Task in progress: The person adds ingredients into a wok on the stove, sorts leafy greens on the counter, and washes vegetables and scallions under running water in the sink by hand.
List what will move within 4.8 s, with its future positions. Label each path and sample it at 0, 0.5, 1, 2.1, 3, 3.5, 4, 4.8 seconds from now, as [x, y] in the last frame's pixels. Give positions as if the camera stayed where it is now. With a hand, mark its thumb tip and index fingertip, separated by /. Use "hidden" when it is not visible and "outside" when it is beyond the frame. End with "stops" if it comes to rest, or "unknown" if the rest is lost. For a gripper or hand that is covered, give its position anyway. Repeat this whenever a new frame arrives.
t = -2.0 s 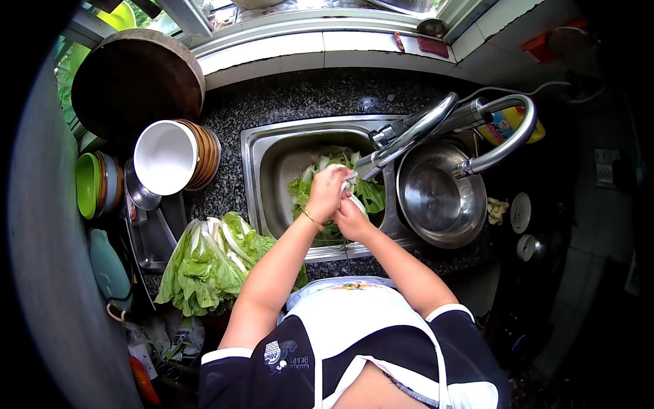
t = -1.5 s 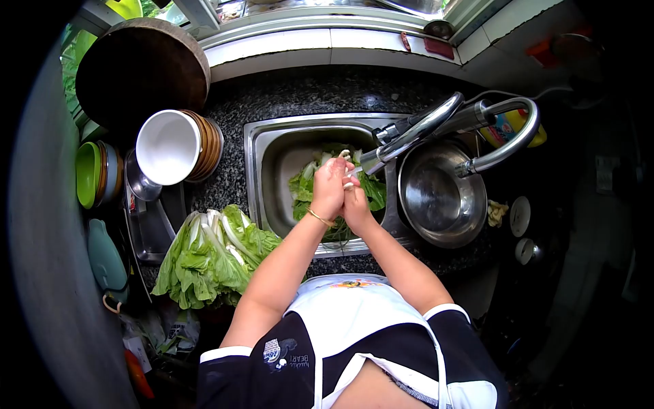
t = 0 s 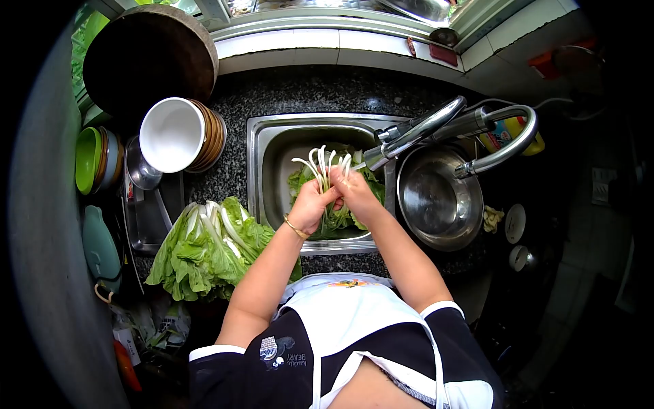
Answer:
bunch of scallions: [327, 182] [332, 180] [328, 181] [335, 178] [323, 174] [324, 172] [347, 172] [351, 166]
left hand: [342, 187]/[345, 183] [349, 190]/[351, 179] [343, 189]/[338, 181] [351, 180]/[347, 172] [340, 175]/[330, 165] [335, 169]/[340, 171] [355, 171]/[360, 170] [359, 167]/[361, 171]
right hand: [337, 167]/[320, 178] [351, 158]/[337, 165] [354, 162]/[346, 176] [363, 169]/[356, 172] [365, 128]/[349, 142] [348, 150]/[338, 155] [360, 181]/[356, 169] [368, 170]/[363, 167]

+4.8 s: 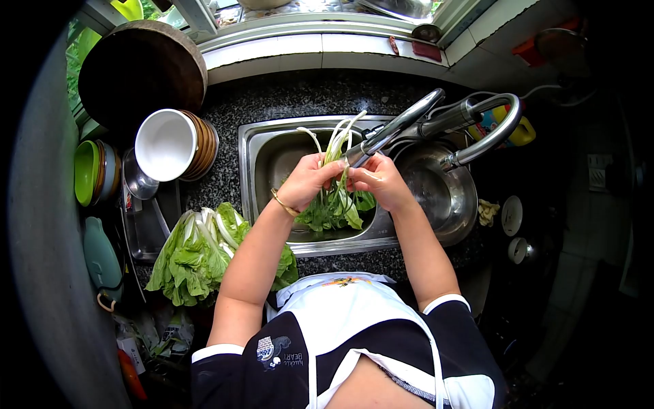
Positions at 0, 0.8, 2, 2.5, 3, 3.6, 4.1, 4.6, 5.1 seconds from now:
bunch of scallions: [336, 166] [334, 171] [330, 171] [326, 174] [325, 173] [334, 180] [325, 182] [324, 179] [325, 173]
left hand: [344, 166]/[346, 169] [338, 177]/[336, 178] [334, 174]/[336, 176] [329, 176]/[334, 173] [339, 171]/[340, 169] [323, 157]/[348, 173] [338, 176]/[343, 171] [331, 174]/[335, 174] [337, 177]/[336, 169]
right hand: [352, 169]/[348, 166] [347, 169]/[342, 169] [342, 176]/[342, 170] [341, 174]/[338, 173] [335, 189]/[332, 186] [344, 181]/[346, 179] [345, 172]/[343, 176] [340, 173]/[336, 173] [343, 171]/[341, 164]

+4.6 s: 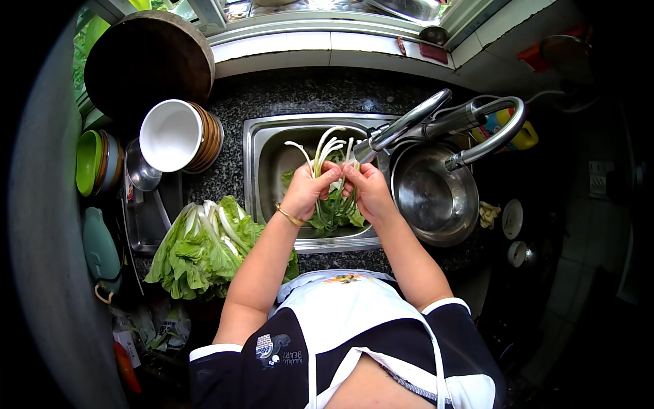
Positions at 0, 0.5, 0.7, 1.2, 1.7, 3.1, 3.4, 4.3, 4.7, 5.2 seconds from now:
bunch of scallions: [330, 174] [331, 168] [330, 168] [332, 168] [333, 171] [335, 164] [334, 163] [342, 164] [335, 164] [335, 162]
left hand: [337, 169]/[341, 169] [343, 172]/[342, 165] [342, 172]/[338, 164] [342, 171]/[337, 167] [341, 171]/[343, 167] [351, 171]/[349, 161] [347, 167]/[346, 156] [349, 174]/[351, 165] [328, 143]/[345, 150] [347, 157]/[347, 161]
right hand: [346, 168]/[341, 168] [349, 167]/[347, 159] [350, 167]/[345, 157] [351, 165]/[345, 152] [356, 172]/[345, 155] [355, 163]/[347, 152] [356, 160]/[346, 151] [358, 161]/[351, 154] [330, 189]/[334, 180] [349, 164]/[343, 163]

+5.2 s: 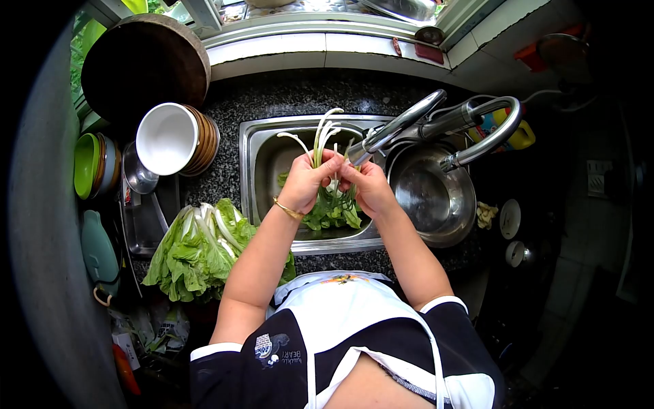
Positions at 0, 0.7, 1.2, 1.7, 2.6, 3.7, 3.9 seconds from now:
left hand: [341, 158]/[341, 163] [341, 154]/[347, 166] [346, 166]/[344, 170] [342, 173]/[342, 170] [340, 172]/[336, 166] [322, 158]/[340, 152] [327, 161]/[343, 153]
right hand: [343, 166]/[337, 165] [348, 174]/[345, 176] [352, 160]/[353, 161] [350, 167]/[347, 165] [350, 167]/[347, 168] [348, 166]/[343, 159] [341, 170]/[340, 161]

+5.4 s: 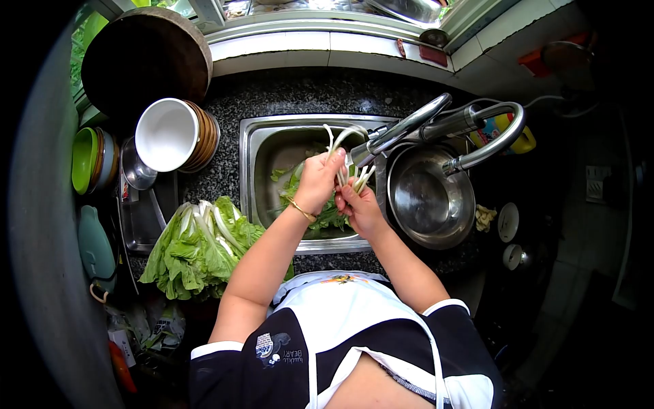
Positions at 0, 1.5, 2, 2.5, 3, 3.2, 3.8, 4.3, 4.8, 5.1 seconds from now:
left hand: [343, 152]/[344, 167] [344, 148]/[348, 144] [346, 174]/[345, 170] [344, 173]/[347, 171] [342, 172]/[343, 173] [342, 173]/[342, 175] [342, 171]/[344, 176] [344, 166]/[346, 172] [349, 179]/[346, 157] [342, 178]/[341, 156]
right hand: [346, 185]/[338, 189] [348, 178]/[340, 175] [361, 142]/[356, 137] [351, 160]/[346, 155] [349, 168]/[346, 155] [349, 170]/[346, 157] [350, 170]/[348, 160] [351, 166]/[347, 157] [349, 162]/[345, 163] [349, 167]/[346, 168]

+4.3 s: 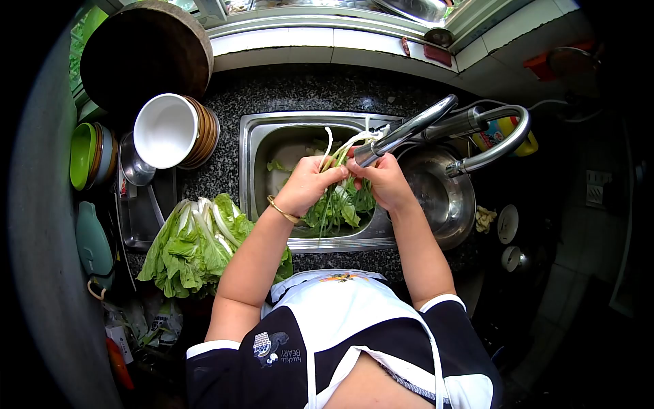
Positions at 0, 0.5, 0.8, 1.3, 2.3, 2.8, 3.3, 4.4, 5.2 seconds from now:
bunch of scallions: [342, 164] [342, 168] [343, 168] [347, 168] [345, 167] [345, 166] [347, 164] [340, 187] [346, 181]
left hand: [346, 166]/[349, 172] [352, 179]/[349, 157] [345, 178]/[343, 155] [348, 166]/[352, 157] [345, 167]/[348, 155] [342, 166]/[347, 161] [348, 164]/[346, 171] [335, 198]/[342, 210] [331, 193]/[332, 206]
right hand: [354, 166]/[350, 156] [352, 162]/[348, 162] [352, 167]/[348, 167] [356, 169]/[349, 166] [351, 169]/[348, 163] [356, 165]/[351, 167] [356, 168]/[352, 171] [339, 178]/[337, 180] [355, 166]/[350, 161]

